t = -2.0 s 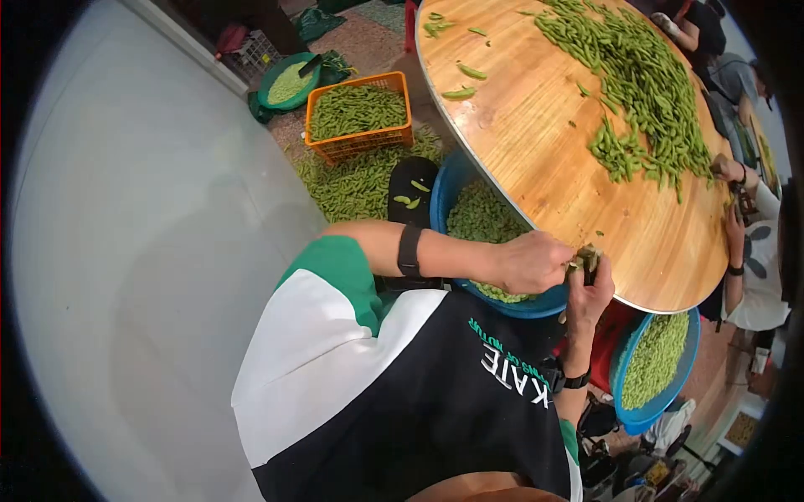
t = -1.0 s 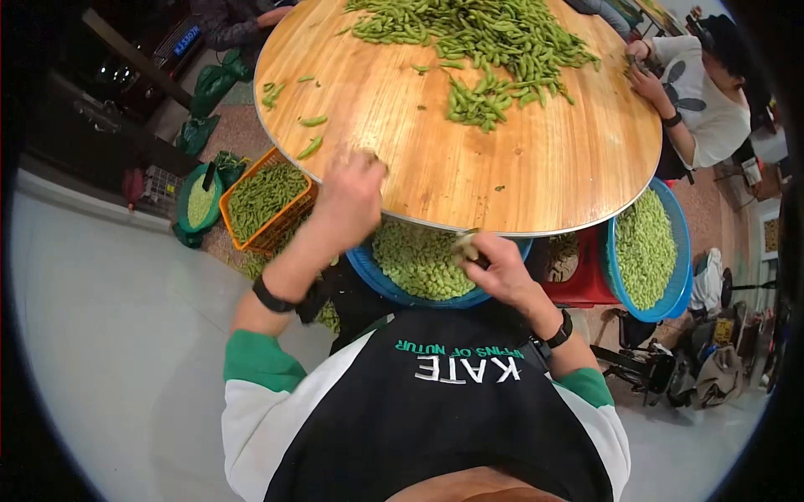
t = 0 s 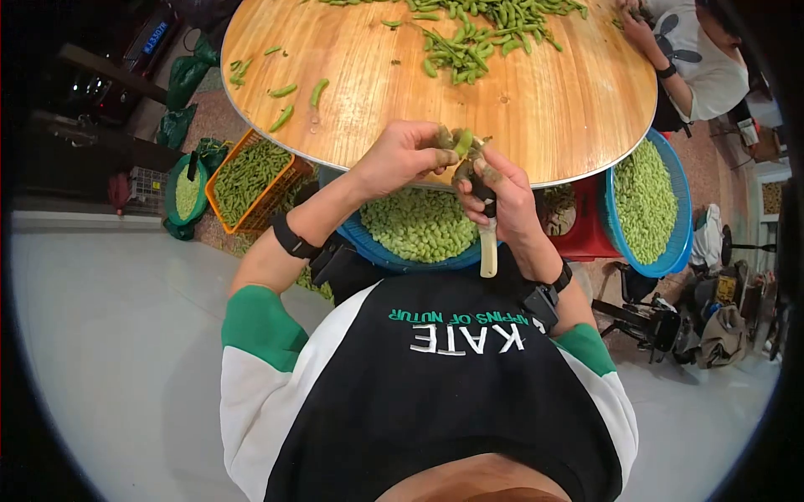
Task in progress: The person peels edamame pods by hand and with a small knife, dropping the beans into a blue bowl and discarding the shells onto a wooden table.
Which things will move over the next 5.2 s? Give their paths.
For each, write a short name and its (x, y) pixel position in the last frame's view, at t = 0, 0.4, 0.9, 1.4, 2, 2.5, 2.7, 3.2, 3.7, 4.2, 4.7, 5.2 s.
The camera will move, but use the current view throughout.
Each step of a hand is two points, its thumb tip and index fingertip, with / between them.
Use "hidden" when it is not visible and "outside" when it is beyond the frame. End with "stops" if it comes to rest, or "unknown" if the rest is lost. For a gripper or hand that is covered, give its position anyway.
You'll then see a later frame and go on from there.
small knife with cream handle: (489, 223) (486, 229) (492, 237) (483, 229) (483, 186) (474, 217) (465, 219) (489, 217) (480, 224) (479, 214) (491, 225) (488, 229)
green edamame pod: (464, 142) (462, 151) (467, 157) (463, 154) (462, 178) hidden hidden hidden hidden hidden hidden hidden
green edamame pod: hidden hidden hidden hidden hidden hidden hidden hidden (411, 53) (467, 135) (468, 148) (468, 157)
left hand: (452, 157)/(452, 160) (448, 162)/(455, 158) (453, 169)/(456, 162) (446, 160)/(450, 171) (447, 205)/(446, 196) (298, 190)/(299, 182) (305, 154)/(307, 142) (453, 41)/(457, 36) (406, 69)/(407, 64) (454, 146)/(452, 134) (454, 161)/(456, 160) (450, 168)/(456, 162)
right hand: (482, 162)/(461, 151) (479, 168)/(461, 164) (487, 167)/(474, 167) (474, 172)/(464, 162) (469, 181)/(466, 161) (464, 216)/(450, 199) (460, 224)/(443, 203) (471, 214)/(466, 196) (472, 192)/(461, 180) (480, 158)/(462, 143) (487, 167)/(463, 144) (486, 170)/(466, 169)

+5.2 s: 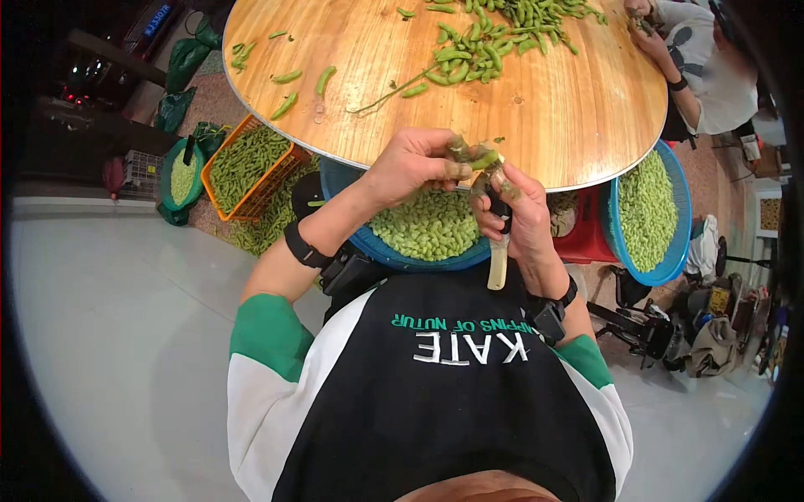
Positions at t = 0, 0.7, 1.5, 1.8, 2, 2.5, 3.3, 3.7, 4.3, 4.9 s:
small knife with cream handle: (500, 236) (500, 239) (514, 205) (515, 205) (513, 201) (486, 221) (477, 226) (499, 232) (496, 236) (506, 244)
green edamame pod: (484, 159) (486, 153) (493, 174) (491, 185) (492, 198) (467, 209) hidden hidden hidden hidden
green edamame pod: (415, 90) (415, 90) (415, 90) (415, 90) (415, 90) (415, 90) (415, 90) (431, 92) (481, 153) (484, 166)
left hand: (465, 170)/(471, 164) (473, 171)/(468, 164) (477, 196)/(468, 194) (479, 206)/(467, 202) (483, 218)/(469, 215) (454, 211)/(461, 207) (363, 124)/(369, 118) (428, 104)/(428, 98) (470, 161)/(470, 161) (474, 168)/(476, 163)
right hand: (502, 175)/(481, 171) (505, 170)/(485, 162) (491, 188)/(501, 155) (493, 195)/(501, 172) (493, 195)/(497, 177) (477, 214)/(480, 204) (459, 225)/(460, 213) (493, 186)/(477, 159) (495, 179)/(475, 150) (506, 182)/(485, 169)

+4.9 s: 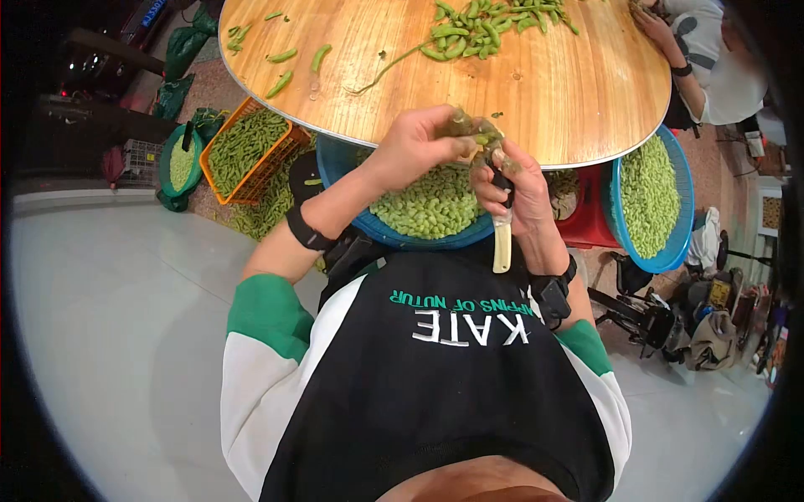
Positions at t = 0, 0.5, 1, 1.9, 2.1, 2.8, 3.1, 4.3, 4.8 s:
small knife with cream handle: (502, 218) (500, 223) (485, 174) (513, 227) (511, 226) (531, 211) (538, 204) (497, 189) (496, 201)
left hand: (469, 140)/(472, 136) (472, 154)/(468, 160) (464, 144)/(472, 154) (461, 151)/(472, 148) (459, 133)/(473, 140) (501, 124)/(510, 104) (505, 185)/(509, 121) (463, 111)/(463, 111) (467, 122)/(463, 126)
right hand: (502, 154)/(480, 141) (496, 164)/(473, 138) (478, 175)/(475, 162) (504, 176)/(490, 148) (498, 176)/(483, 150) (547, 158)/(542, 129) (563, 155)/(560, 127) (496, 129)/(477, 111) (497, 140)/(474, 117)

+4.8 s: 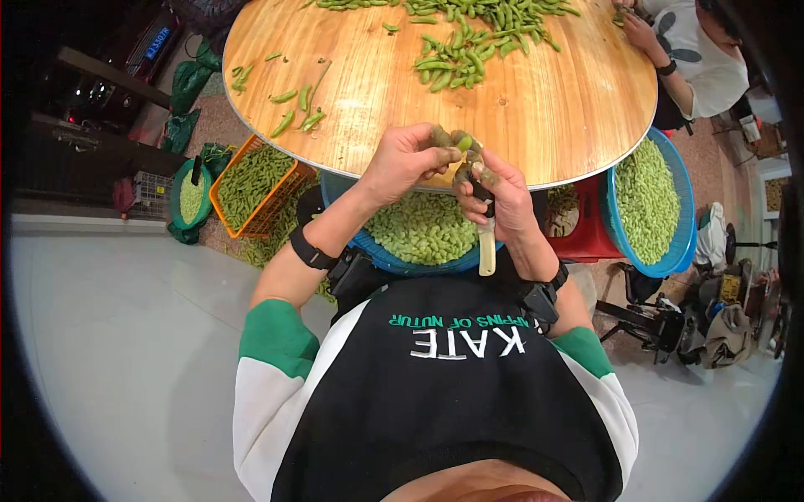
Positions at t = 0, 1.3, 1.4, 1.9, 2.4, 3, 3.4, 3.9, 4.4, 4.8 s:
small knife with cream handle: (486, 223) (487, 239) (486, 238) (485, 188) (476, 212) (498, 221) (478, 208) (480, 215) (489, 230) (494, 237)
green edamame pod: (464, 144) (467, 151) (470, 153) (464, 170) (312, 128) hidden hidden hidden hidden hidden
green edamame pod: hidden hidden hidden hidden hidden hidden hidden (453, 126) (466, 150) (468, 157)
left hand: (454, 152)/(451, 156) (457, 164)/(453, 166) (455, 159)/(458, 166) (449, 182)/(449, 176) (351, 154)/(360, 147) (418, 76)/(417, 71) (410, 104)/(414, 99) (435, 125)/(441, 124) (450, 156)/(460, 157) (449, 156)/(470, 145)
right hand: (482, 166)/(460, 146) (485, 171)/(468, 150) (486, 173)/(470, 150) (468, 180)/(474, 154) (460, 211)/(462, 200) (491, 174)/(476, 154) (472, 147)/(455, 135) (475, 153)/(455, 137) (484, 167)/(468, 158) (495, 170)/(480, 165)

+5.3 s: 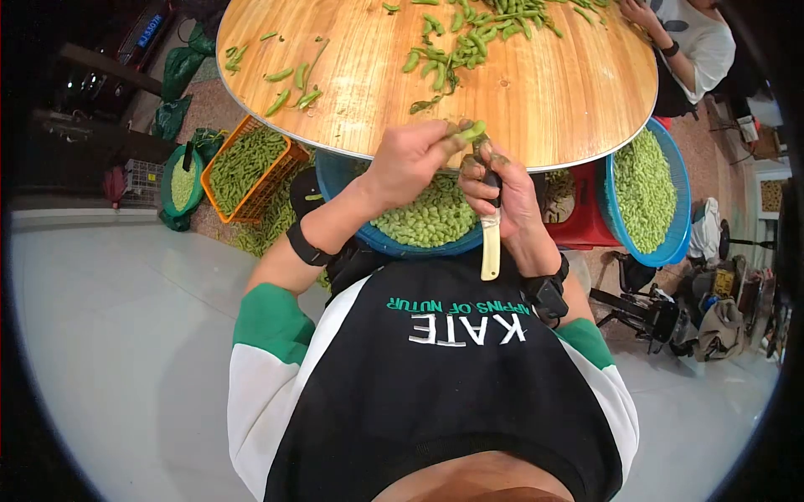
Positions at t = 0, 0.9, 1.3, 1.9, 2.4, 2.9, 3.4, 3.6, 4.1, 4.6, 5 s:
small knife with cream handle: (491, 221) (482, 176) (455, 185) (470, 204) (496, 209) (482, 203) (492, 205) (499, 212) (499, 221) (494, 212) (497, 167)
green edamame pod: (472, 131) (465, 163) (435, 181) (341, 106) (299, 117) stops
green edamame pod: (411, 61) (411, 61) (411, 61) (411, 61) (403, 55) (458, 118) (472, 125) (475, 132) (471, 135) (476, 132) (474, 150)
left hand: (457, 146)/(452, 145) (452, 176)/(449, 170) (422, 196)/(417, 193) (325, 101)/(331, 93) (397, 64)/(393, 59) (446, 128)/(443, 128) (454, 130)/(455, 130) (455, 131)/(459, 134) (457, 147)/(450, 137) (461, 139)/(463, 150) (459, 166)/(458, 162)
right hand: (491, 149)/(482, 149) (468, 168)/(474, 142) (451, 182)/(449, 167) (454, 199)/(451, 190) (483, 165)/(467, 141) (475, 140)/(456, 130) (487, 143)/(467, 135) (495, 148)/(476, 141) (494, 149)/(475, 140) (487, 150)/(474, 137) (479, 153)/(487, 131)

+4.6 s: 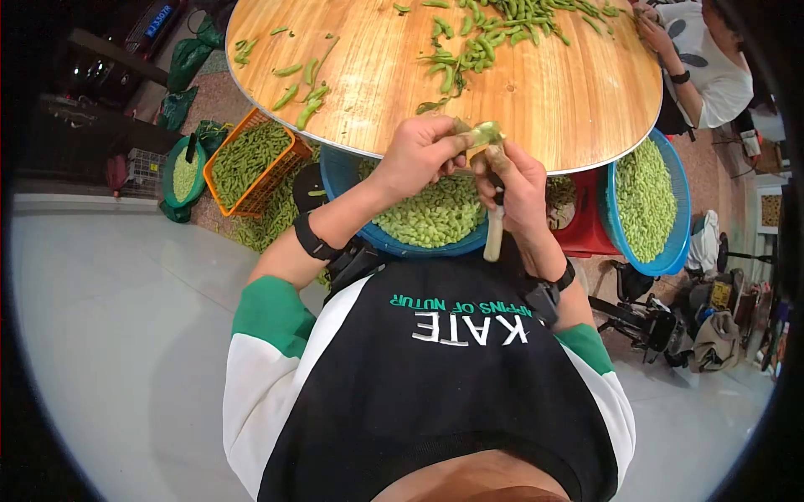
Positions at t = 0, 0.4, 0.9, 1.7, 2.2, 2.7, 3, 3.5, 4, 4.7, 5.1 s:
small knife with cream handle: (496, 213) (502, 169) (484, 188) (478, 197) (490, 199) (492, 208) (496, 210) (502, 219) (493, 215) (482, 202) (501, 221)
green edamame pod: (484, 133) (481, 150) (457, 180) (349, 36) stops
green edamame pod: hidden hidden hidden hidden (443, 82) (469, 123) (477, 131) (481, 135) (478, 140) (372, 115) (316, 108)
left hand: (467, 140)/(469, 151) (464, 167)/(463, 162) (450, 179)/(449, 179) (419, 60)/(423, 53) (431, 96)/(434, 96) (458, 136)/(462, 134) (461, 141)/(468, 133) (466, 146)/(464, 136) (462, 147)/(458, 159) (345, 115)/(352, 105) (425, 71)/(416, 65)
right hand: (492, 152)/(480, 139) (484, 155)/(493, 133) (473, 179)/(478, 170) (456, 200)/(455, 178) (484, 138)/(467, 120) (488, 144)/(469, 128) (490, 148)/(472, 135) (500, 147)/(487, 139) (487, 159)/(477, 149) (463, 197)/(470, 183) (480, 180)/(472, 156)

